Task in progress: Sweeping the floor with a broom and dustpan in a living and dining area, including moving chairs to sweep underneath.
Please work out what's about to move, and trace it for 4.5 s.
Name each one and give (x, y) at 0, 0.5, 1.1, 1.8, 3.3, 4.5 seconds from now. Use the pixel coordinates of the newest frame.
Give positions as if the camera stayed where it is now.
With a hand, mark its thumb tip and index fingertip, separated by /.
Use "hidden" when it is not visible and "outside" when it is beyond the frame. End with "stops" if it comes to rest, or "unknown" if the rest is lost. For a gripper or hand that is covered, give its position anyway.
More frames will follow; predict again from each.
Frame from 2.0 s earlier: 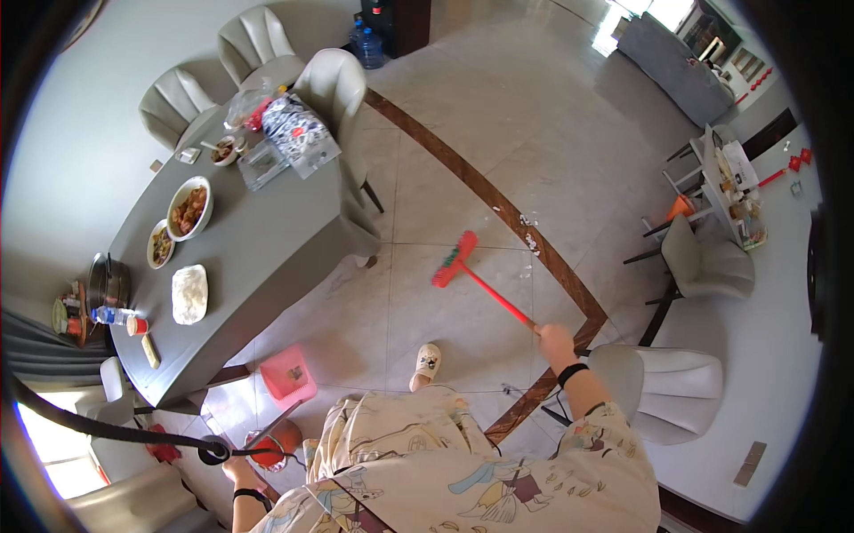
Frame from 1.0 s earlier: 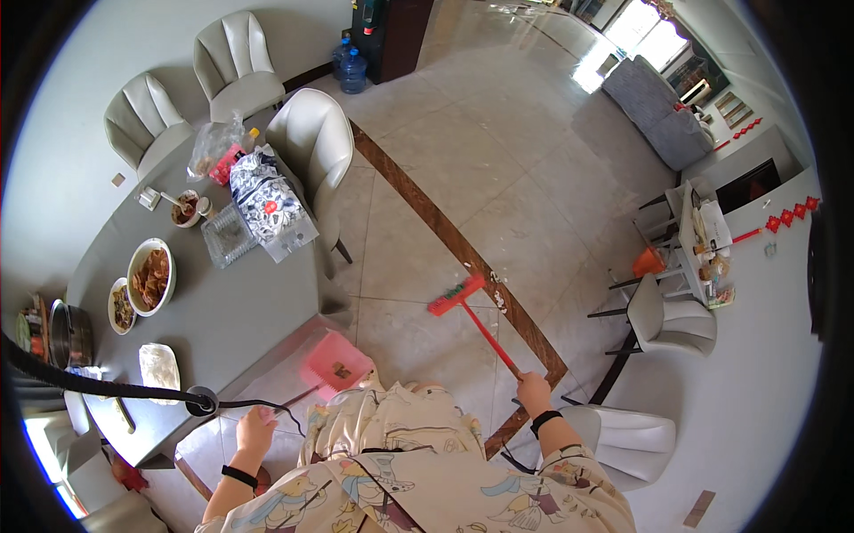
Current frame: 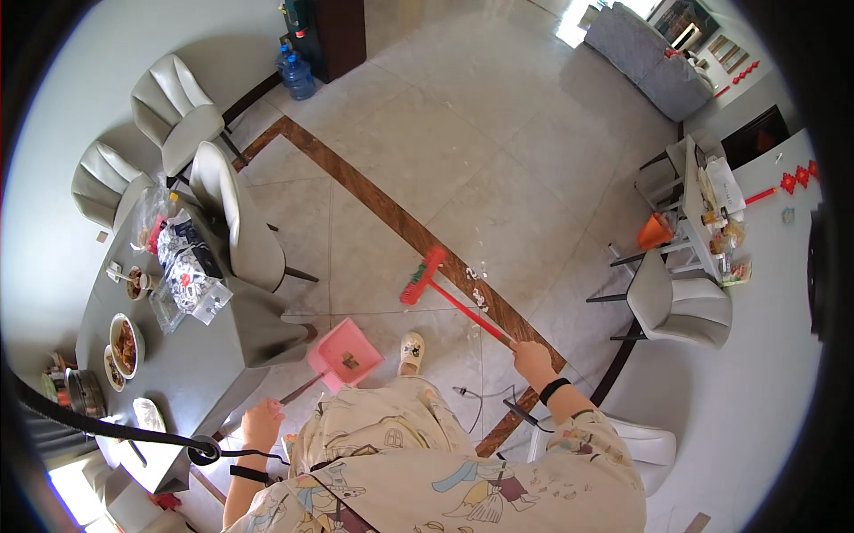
red broom: (451, 300) (432, 314) (511, 317) (496, 325) (552, 240) (509, 120)
pink long-handled dustpan: (343, 357) (360, 330) (388, 272) (382, 218) (412, 177) (457, 265)
left hand: (284, 419)/(277, 407) (272, 395)/(260, 384) (284, 308)/(273, 296) (298, 220)/(290, 214) (317, 170)/(313, 177) (501, 354)/(502, 360)
right hand: (516, 352)/(513, 350) (512, 330)/(505, 329) (525, 447)/(526, 455) (501, 341)/(503, 341) (548, 241)/(554, 241) (553, 158)/(559, 154)

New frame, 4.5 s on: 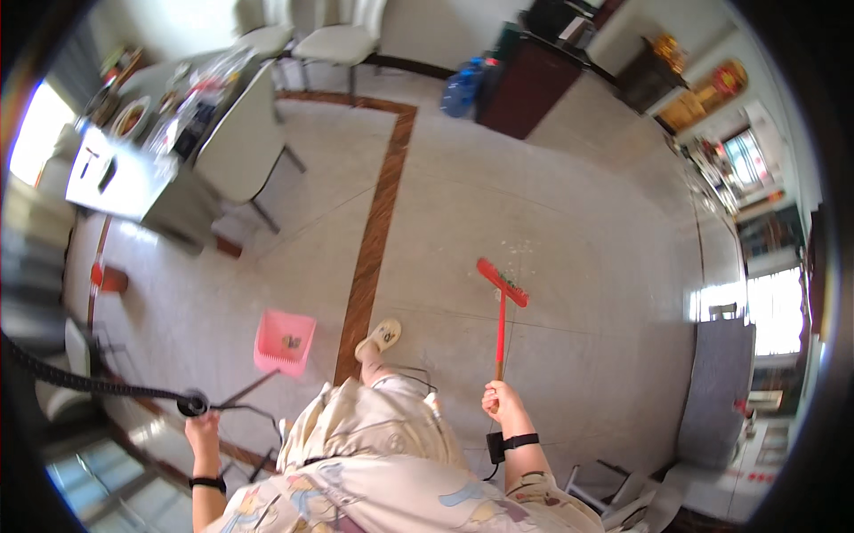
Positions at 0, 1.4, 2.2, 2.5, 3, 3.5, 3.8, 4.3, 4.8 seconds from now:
red broom: (502, 314) (379, 309) (399, 246) (379, 237) (486, 247) (378, 148) (364, 131) (475, 153) (436, 149)
pink long-handled dustpan: (284, 344) (293, 417) (272, 325) (274, 310) (295, 272) (313, 245) (309, 231) (344, 166) (370, 140)
left hand: (214, 413)/(211, 416) (269, 513)/(271, 517) (235, 443)/(233, 448) (212, 386)/(209, 390) (223, 287)/(216, 290) (231, 241)/(224, 243) (259, 197)/(247, 200) (315, 104)/(304, 107) (354, 79)/(347, 80)
right hand: (487, 388)/(494, 392) (462, 332)/(457, 329) (473, 288)/(465, 284) (442, 271)/(437, 268) (535, 290)/(537, 292) (435, 189)/(431, 189) (418, 149)/(416, 152) (525, 188)/(525, 192) (478, 185)/(476, 191)

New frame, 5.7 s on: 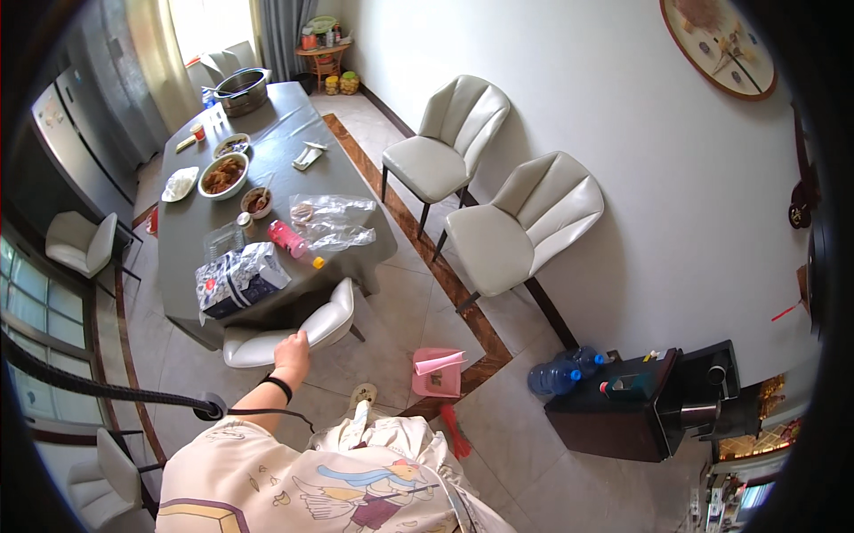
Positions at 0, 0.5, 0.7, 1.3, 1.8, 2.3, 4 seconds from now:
red broom: (456, 436) (475, 457) (484, 466) (443, 476) (379, 459) (282, 380) (352, 416)
light grey padded chair: (294, 333) (279, 356) (273, 377) (228, 432) (207, 472) (203, 468) hidden
left hand: (307, 355)/(303, 337) (272, 396)/(272, 394) (252, 424)/(252, 423) (180, 493)/(183, 488) (172, 527)/(173, 524) (181, 531)/(174, 516) (432, 374)/(426, 363)
right hand: (471, 478)/(464, 477) (497, 508)/(490, 505) (502, 519)/(497, 513) (467, 520)/(470, 512) (416, 509)/(420, 499) (335, 431)/(333, 423) (349, 477)/(354, 471)

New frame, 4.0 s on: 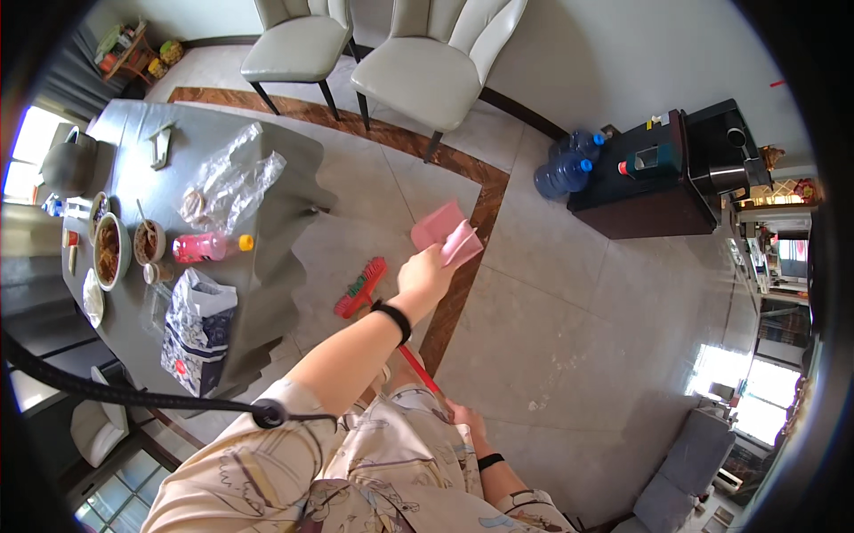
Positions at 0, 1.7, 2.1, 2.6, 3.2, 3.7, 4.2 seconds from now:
red broom: (404, 352) (290, 311) (360, 293) (324, 283) (410, 302) (455, 339) (374, 354)
pink long-handled dustpan: (443, 235) (329, 356) (337, 343) (330, 350) (324, 351) (318, 347) (311, 353)
left hand: (458, 267)/(441, 257) (298, 498)/(293, 492) (297, 484)/(295, 481) (275, 469)/(265, 464) (264, 451)/(247, 432) (246, 453)/(232, 437) (235, 464)/(228, 454)
right hand: (447, 413)/(447, 402) (297, 313)/(288, 306) (462, 336)/(454, 326) (371, 302)/(361, 295) (497, 380)/(495, 369) (520, 420)/(517, 410) (431, 385)/(435, 385)

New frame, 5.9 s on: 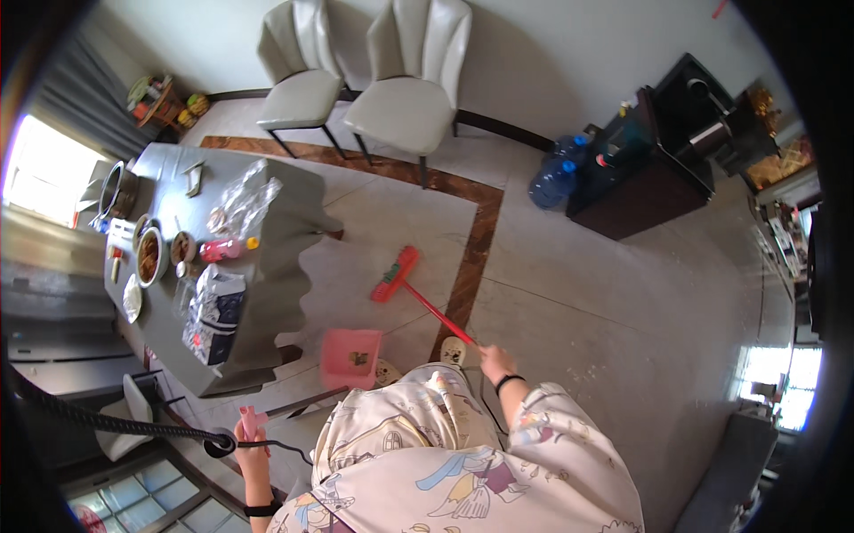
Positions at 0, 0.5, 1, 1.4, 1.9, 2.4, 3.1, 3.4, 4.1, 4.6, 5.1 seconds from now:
red broom: (426, 302) (575, 375) (522, 269) (536, 269) (576, 275) (553, 187) (568, 194) (556, 163) (536, 140) (532, 126) (455, 75)
pink long-handled dustpan: (350, 360) (362, 310) (393, 257) (423, 236) (474, 197) (500, 165) stops
light grey padded chair: (407, 83) (407, 83) (407, 83) (407, 83) (407, 83) (407, 83) (407, 83) (407, 83) (405, 82) (387, 110) (368, 115)
left hand: (260, 429)/(250, 417) (274, 342)/(269, 336) (301, 269)/(296, 257) (372, 202)/(363, 186) (472, 130)/(461, 119) (513, 105)/(506, 94) (521, 102)/(512, 95) (465, 28)/(440, 17) (456, 41)/(442, 33) (418, 86)/(404, 71) (399, 104)/(385, 84)
right hand: (483, 356)/(480, 350) (593, 442)/(594, 437) (545, 340)/(544, 334) (563, 338)/(562, 339) (578, 348)/(576, 346) (583, 245)/(581, 245) (581, 242)/(576, 244) (578, 206)/(573, 208) (573, 171)/(568, 173) (560, 148)/(556, 150) (460, 30)/(466, 39)

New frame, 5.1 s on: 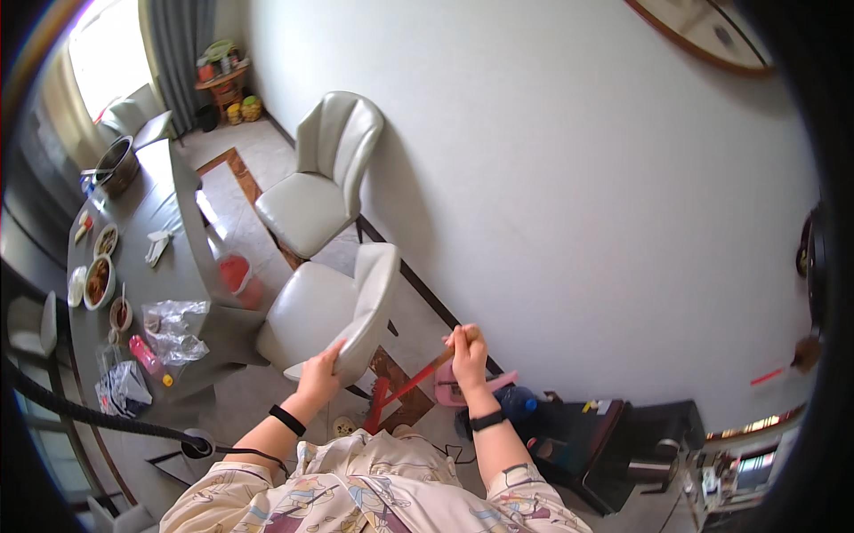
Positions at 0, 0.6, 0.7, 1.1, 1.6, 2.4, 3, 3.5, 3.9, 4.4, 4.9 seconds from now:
red broom: (407, 386) (383, 379) (381, 377) (393, 366) (377, 371) (310, 491) (277, 502) (272, 457) (291, 419) (282, 406) (284, 404)
light grey padded chair: (331, 316) (334, 329) (330, 330) (335, 335) (311, 373) (250, 489) (258, 519) (255, 532) stops
left hand: (339, 373)/(340, 340) (332, 389)/(288, 383) (314, 386)/(305, 382) (328, 385)/(333, 390) (288, 439)/(294, 440) outside outside (217, 515)/(213, 516) (231, 479)/(230, 481) (236, 466)/(237, 469) (259, 456)/(261, 456)
right hand: (457, 327)/(458, 339) (385, 267)/(387, 265) (380, 269)/(383, 265) (390, 278)/(386, 268) (355, 316)/(350, 316) (274, 482)/(277, 480) (293, 466)/(303, 474) (313, 435)/(315, 438) (349, 426)/(344, 417) (327, 415)/(329, 405) (336, 414)/(335, 407)

